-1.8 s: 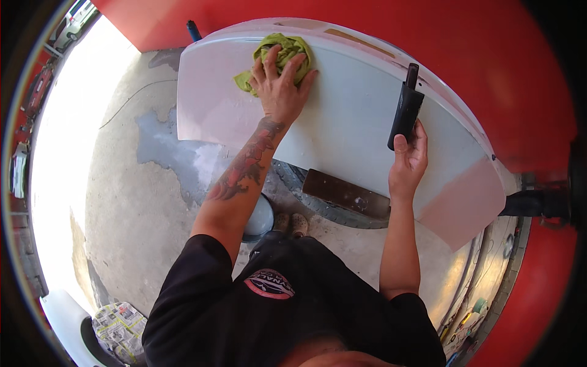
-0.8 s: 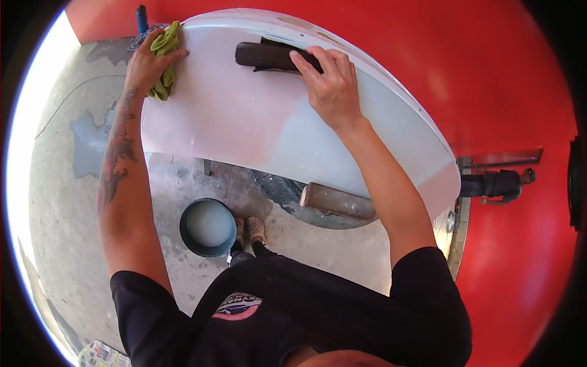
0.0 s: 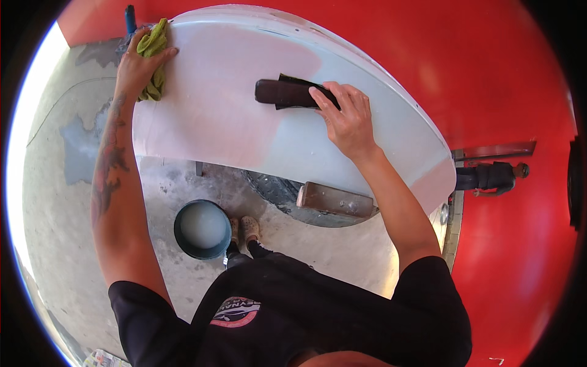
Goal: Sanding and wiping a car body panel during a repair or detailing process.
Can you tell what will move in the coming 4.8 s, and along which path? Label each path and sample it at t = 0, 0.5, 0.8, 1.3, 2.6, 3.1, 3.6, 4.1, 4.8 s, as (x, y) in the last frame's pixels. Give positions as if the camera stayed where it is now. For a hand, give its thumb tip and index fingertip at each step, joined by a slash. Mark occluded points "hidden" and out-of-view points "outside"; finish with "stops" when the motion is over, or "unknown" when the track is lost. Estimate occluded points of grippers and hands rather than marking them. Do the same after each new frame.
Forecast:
green cloth: (154, 57) (147, 81) (148, 86) (147, 86) (149, 89) (151, 99) (154, 103) (151, 99) (158, 114)
dark sanding block wrapped in sandpaper: (295, 94) (272, 44) (286, 66) (261, 34) (214, 42) (244, 111) (256, 151) (260, 101) (252, 154)
left hand: (172, 49)/(149, 29) (162, 74)/(139, 55) (166, 78)/(139, 58) (163, 81)/(136, 62) (168, 80)/(137, 61) (166, 80)/(131, 62) (165, 81)/(132, 61) (164, 82)/(131, 62) (167, 77)/(132, 60)
right hand: (322, 99)/(310, 84) (308, 67)/(293, 49) (319, 75)/(302, 60) (302, 59)/(285, 45) (258, 59)/(233, 48) (276, 125)/(255, 114) (283, 149)/(263, 140) (297, 104)/(278, 93) (277, 157)/(253, 154)

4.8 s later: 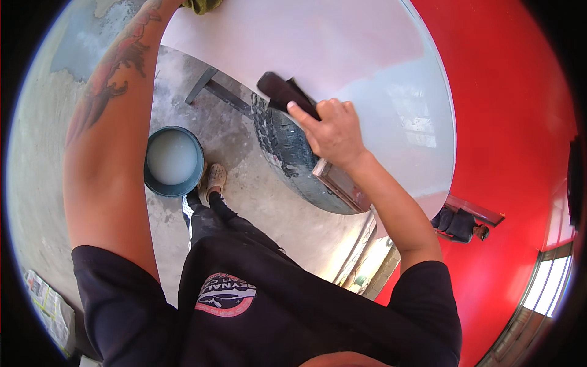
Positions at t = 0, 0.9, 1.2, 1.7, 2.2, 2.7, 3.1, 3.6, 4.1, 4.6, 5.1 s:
green cloth: (202, 5) hidden hidden hidden hidden hidden (198, 1) outside outside outside outside
dark sanding block wrapped in sandpaper: (289, 97) (246, 74) (277, 118) (251, 54) (253, 50) (348, 36) (363, 28) (318, 56) (283, 103) (296, 81) (378, 23)
right hand: (312, 114)/(293, 97) (287, 98)/(259, 87) (311, 121)/(281, 116) (286, 68)/(261, 58) (287, 64)/(266, 52) (345, 51)/(345, 29) (365, 46)/(365, 19) (338, 87)/(331, 67) (315, 113)/(298, 99) (331, 95)/(311, 82) (385, 42)/(382, 18)

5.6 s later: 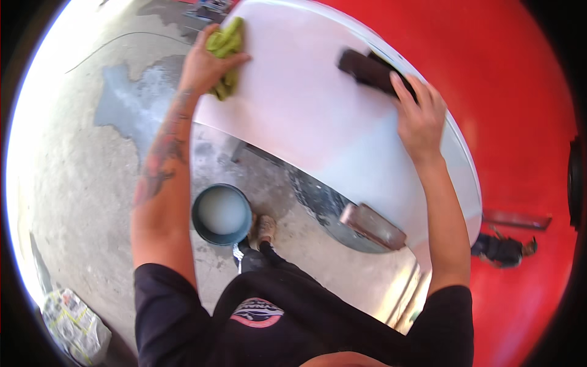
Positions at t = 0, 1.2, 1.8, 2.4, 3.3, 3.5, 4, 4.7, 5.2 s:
green cloth: (225, 55) (233, 55) (372, 26) (220, 70) (225, 62) (221, 63) (219, 69) (217, 76) (204, 77)
dark sanding block wrapped in sandpaper: (374, 73) (317, 29) (314, 99) (328, 120) (302, 32) (314, 63) (333, 84) (337, 42) (353, 72)
left hand: (247, 57)/(216, 27) (254, 55)/(222, 25) (377, 15)/(371, 0) (237, 73)/(209, 52) (243, 71)/(213, 51) (238, 72)/(208, 53) (237, 77)/(208, 58) (235, 74)/(209, 58) (221, 75)/(198, 60)
right hand: (401, 101)/(393, 75) (353, 46)/(337, 28) (346, 115)/(327, 102) (361, 130)/(341, 119) (334, 45)/(318, 26) (346, 78)/(331, 61) (366, 97)/(351, 82) (371, 65)/(354, 49) (387, 92)/(369, 76)

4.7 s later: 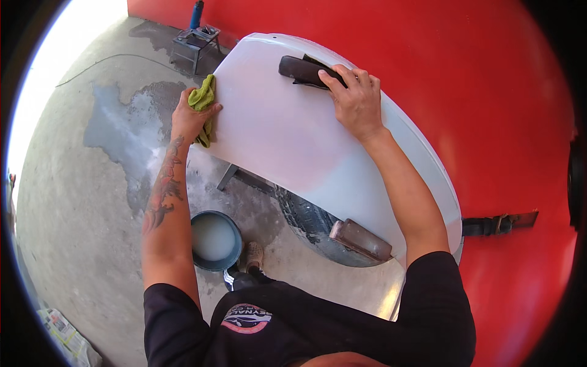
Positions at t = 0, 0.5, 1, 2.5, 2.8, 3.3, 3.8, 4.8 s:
green cloth: (204, 106) (191, 107) (189, 108) (194, 106) (192, 105) (325, 80) (289, 132) (441, 203)
dark sanding block wrapped in sandpaper: (310, 72) (325, 98) (356, 134) (280, 83) (330, 157) (432, 230) (453, 237) (446, 202)
left hand: (220, 105)/(196, 90) (208, 106)/(186, 91) (206, 105)/(184, 92) (211, 103)/(186, 90) (207, 101)/(170, 88) (361, 97)/(338, 62) (289, 136)/(285, 108) (446, 192)/(441, 174)
right hand: (340, 90)/(325, 78) (356, 113)/(339, 101) (377, 143)/(366, 130) (313, 96)/(294, 87) (359, 172)/(341, 157) (427, 245)/(434, 236) (447, 249)/(453, 242) (436, 207)/(442, 200)

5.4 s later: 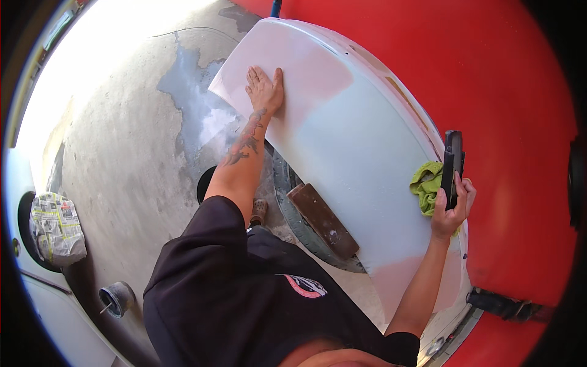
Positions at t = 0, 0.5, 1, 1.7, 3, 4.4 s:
green cloth: (428, 186) (438, 194) (432, 187) (430, 183) (431, 186) (436, 192)
dark sanding block wrapped in sandpaper: (452, 168) (465, 176) (459, 168) (456, 164) (461, 168) (468, 178)
left hand: (281, 69)/(254, 66) (258, 57)/(235, 59) unknown
right hand: (441, 191)/(454, 174) (455, 199)/(469, 185) (451, 188)/(463, 171) (448, 183)/(461, 167) (450, 190)/(464, 175) (457, 200)/(471, 185)

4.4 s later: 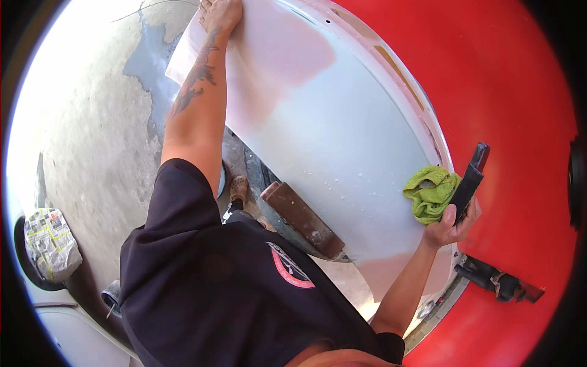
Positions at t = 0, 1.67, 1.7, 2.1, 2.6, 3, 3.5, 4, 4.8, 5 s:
green cloth: (431, 193) (440, 192) (441, 191) (405, 150) (274, 115) (238, 115) (191, 174) (186, 174) (175, 173) (167, 169)
dark sanding block wrapped in sandpaper: (469, 183) (477, 182) (478, 182) (441, 132) (288, 83) (229, 130) (208, 185) (205, 179) (197, 165) (187, 163)
left hand: outside (253, 79)/(220, 63) (256, 87)/(223, 69) (275, 143)/(248, 114) (247, 103)/(259, 101) (228, 113)/(236, 109) (186, 172)/(191, 170) (212, 181)/(208, 183) (183, 167)/(183, 166) (175, 161)/(181, 148)
right hand: (454, 207)/(471, 190) (463, 198)/(477, 191) (464, 197)/(477, 191) (423, 144)/(444, 138) (280, 98)/(296, 81) (232, 145)/(233, 130) (208, 184)/(210, 184) (208, 187)/(212, 186) (197, 174)/(200, 164) (185, 172)/(190, 161)

